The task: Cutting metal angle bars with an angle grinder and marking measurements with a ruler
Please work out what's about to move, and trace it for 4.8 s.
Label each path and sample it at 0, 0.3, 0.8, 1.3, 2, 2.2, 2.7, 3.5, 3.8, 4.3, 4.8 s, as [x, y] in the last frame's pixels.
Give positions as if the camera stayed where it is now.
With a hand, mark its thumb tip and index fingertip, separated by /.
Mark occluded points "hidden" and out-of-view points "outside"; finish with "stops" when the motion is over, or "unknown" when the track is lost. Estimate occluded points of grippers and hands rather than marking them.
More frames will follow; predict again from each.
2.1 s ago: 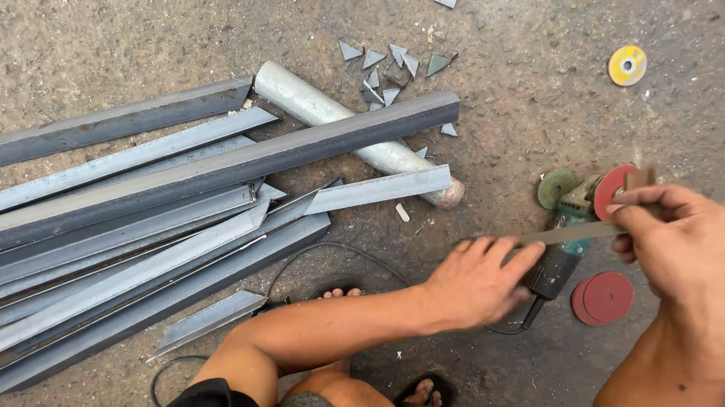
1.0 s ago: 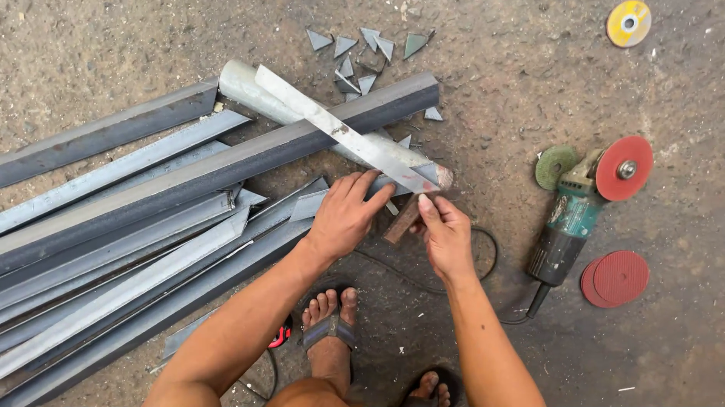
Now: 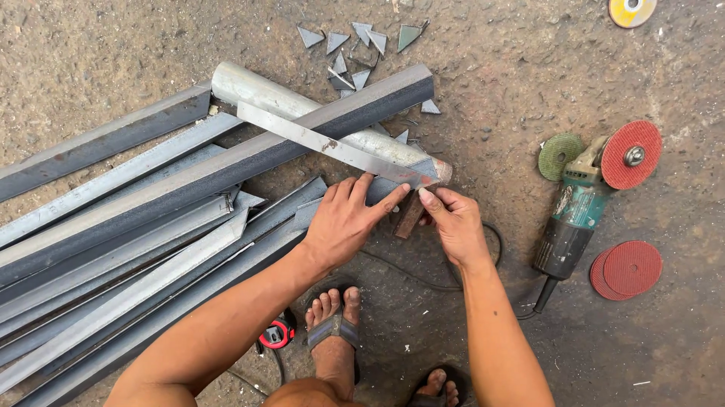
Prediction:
white marking chalk: hidden hidden hidden hidden hidden hidden hidden [438, 173] [421, 170] [411, 171] [441, 171]
right hand: [424, 193]/[422, 201] [424, 194]/[421, 203] [425, 195]/[421, 205] [426, 195]/[426, 209] [433, 207]/[429, 200] [427, 234]/[421, 221] [397, 213]/[402, 208] [443, 183]/[440, 169] [426, 175]/[420, 168] [420, 175]/[415, 172] [445, 193]/[446, 189]

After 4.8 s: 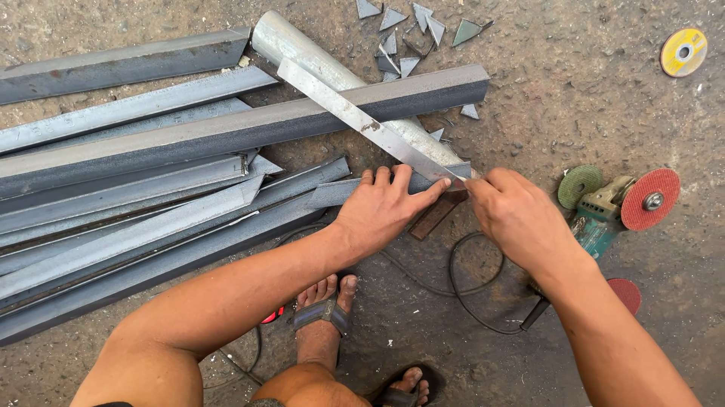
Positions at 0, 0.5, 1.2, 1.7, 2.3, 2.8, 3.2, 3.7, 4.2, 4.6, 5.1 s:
steel try square with brown handle: [383, 137] [383, 136] [382, 136] [383, 135] [381, 135] [388, 137] [440, 121] [558, 127] [553, 134] stops
short grey angle bar: [391, 184] [391, 185] [391, 184] [390, 183] [390, 183] [395, 181] [395, 175] [387, 168] [393, 172] stops
white marking chalk: [473, 175] [476, 185] [458, 177] [449, 171] [446, 170] [465, 203] [478, 227] [492, 252] stops
left hand: [403, 203]/[443, 181] [402, 203]/[443, 180] [402, 204]/[441, 180] [404, 202]/[442, 180] [404, 201]/[441, 179] [402, 195]/[451, 175] [396, 184]/[422, 155] [391, 178]/[412, 155] [384, 196]/[414, 153] [401, 194]/[416, 155] [407, 189]/[422, 170]
right hand: [477, 198]/[477, 195] [486, 196]/[483, 189] [467, 186]/[466, 182] [457, 167]/[456, 161] [456, 175]/[453, 170] [466, 230]/[482, 217] [477, 214]/[472, 220] [534, 215]/[529, 221] [643, 342]/[640, 327] [603, 326]/[605, 315] [523, 206]/[519, 229]

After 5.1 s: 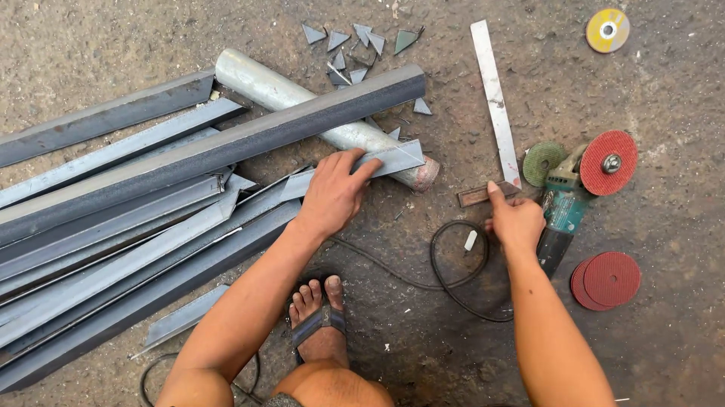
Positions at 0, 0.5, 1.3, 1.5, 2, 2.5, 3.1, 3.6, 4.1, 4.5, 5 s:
steel try square with brown handle: [500, 119] [516, 99] [350, 134] [347, 138] [349, 139] [350, 140] [350, 140] [353, 143] [348, 142] [343, 139] [338, 135]
short grey angle bar: [355, 168] [351, 173] [356, 177] [356, 178] [357, 178] [356, 179] [357, 179] [360, 181] [355, 182] [353, 181] [348, 182]
white marking chalk: [470, 241] [470, 241] [470, 241] [470, 241] [470, 241] [470, 241] [470, 241] [473, 240] [470, 233] [468, 234] [417, 157]
left hand: [367, 182]/[377, 162] [360, 178]/[375, 166] [371, 185]/[398, 165] [373, 188]/[402, 168] stops
right hand: [488, 187]/[490, 211] [512, 168]/[516, 171] [406, 187]/[403, 187] [406, 187]/[404, 187] [410, 188]/[406, 183] [412, 186]/[407, 182] [411, 188]/[408, 188] [472, 241]/[478, 231] [464, 242]/[471, 231] [458, 245]/[461, 227] [421, 164]/[414, 155]

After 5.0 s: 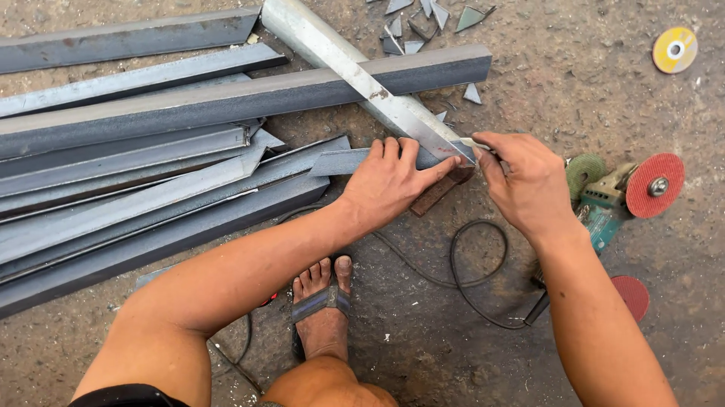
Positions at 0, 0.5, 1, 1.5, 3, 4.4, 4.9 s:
steel try square with brown handle: [392, 104] [390, 105] [392, 109] [396, 107] [537, 77] stops
short grey angle bar: [392, 157] [383, 157] [392, 159] [401, 159] [438, 137] [354, 103] [398, 127]
white marking chalk: [472, 142] [454, 144] hidden hidden [459, 194] stops
teal angle grinder with red disc: [599, 223] [599, 223] [599, 223] [599, 223] [599, 223] outside [629, 164]
left hand: [418, 170]/[456, 155] [419, 171]/[452, 156] [419, 173]/[453, 156] [415, 171]/[460, 151] [412, 185]/[419, 161] [567, 248]/[587, 111] [407, 146]/[401, 113]
right hand: [479, 150]/[475, 138] [462, 148]/[457, 141] [514, 213]/[513, 208] [448, 181]/[447, 185] [557, 263]/[583, 240] [651, 116]/[646, 84] [594, 197]/[599, 178]

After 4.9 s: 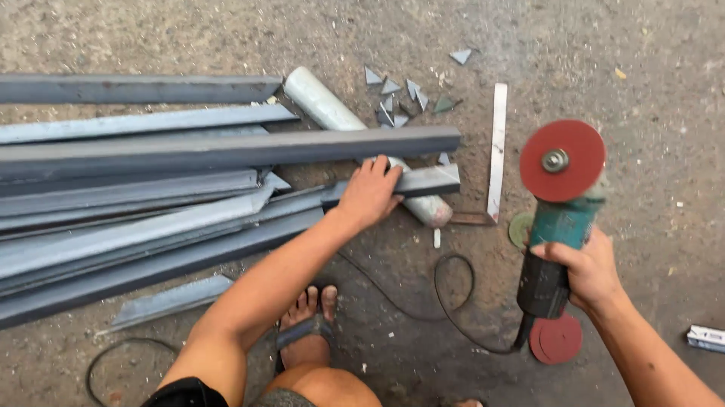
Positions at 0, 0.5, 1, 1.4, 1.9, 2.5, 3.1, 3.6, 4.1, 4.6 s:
short grey angle bar: [394, 185] [398, 197] [392, 194] [390, 198] [368, 188] [357, 196] [349, 181] stops
teal angle grinder with red disc: [561, 226] [540, 241] [541, 238] [558, 247] [548, 252] [547, 246] [547, 246] [520, 234] [498, 224] [497, 222]
left hand: [399, 199]/[395, 174] [397, 210]/[404, 182] [387, 197]/[398, 189] [399, 195]/[406, 191] [381, 187]/[385, 179] [365, 195]/[374, 190] [359, 178]/[365, 174] [374, 190]/[360, 166] [359, 172]/[362, 172] [358, 172]/[362, 172]
right hand: [538, 249]/[541, 235] [529, 275]/[548, 253] [533, 274]/[548, 254] [539, 278]/[555, 256] [531, 284]/[547, 265] [524, 277]/[538, 261] [524, 278]/[537, 261] [502, 267]/[515, 241] [486, 257]/[497, 238] [484, 255]/[493, 236]

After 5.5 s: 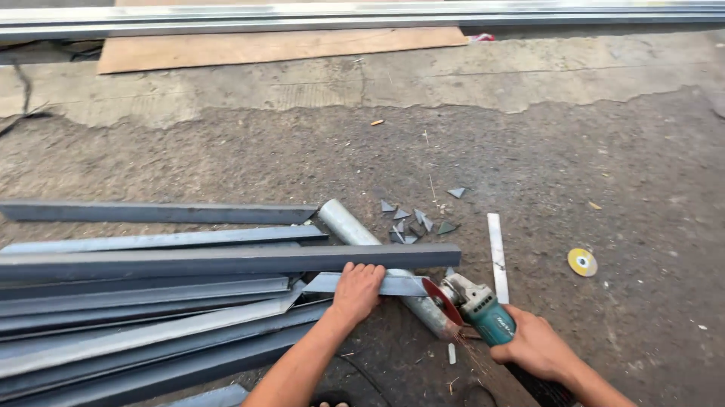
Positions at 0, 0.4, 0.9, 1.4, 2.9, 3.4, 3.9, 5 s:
teal angle grinder with red disc: [495, 324] [500, 325] [500, 321] [496, 319] [488, 311] [485, 307] [476, 302] [485, 304]
left hand: [376, 294]/[378, 281] [379, 298]/[380, 280] [378, 284]/[382, 279] [377, 282]/[381, 281] [376, 282]/[381, 283] [377, 281]/[381, 283] [378, 280]/[381, 282] [375, 298]/[379, 284]
right hand: [497, 355]/[495, 330] [494, 361]/[499, 318] [501, 353]/[503, 328] [497, 348]/[502, 329] [489, 339]/[495, 319] [487, 334]/[493, 315] [479, 331]/[486, 314] [487, 346]/[491, 315]

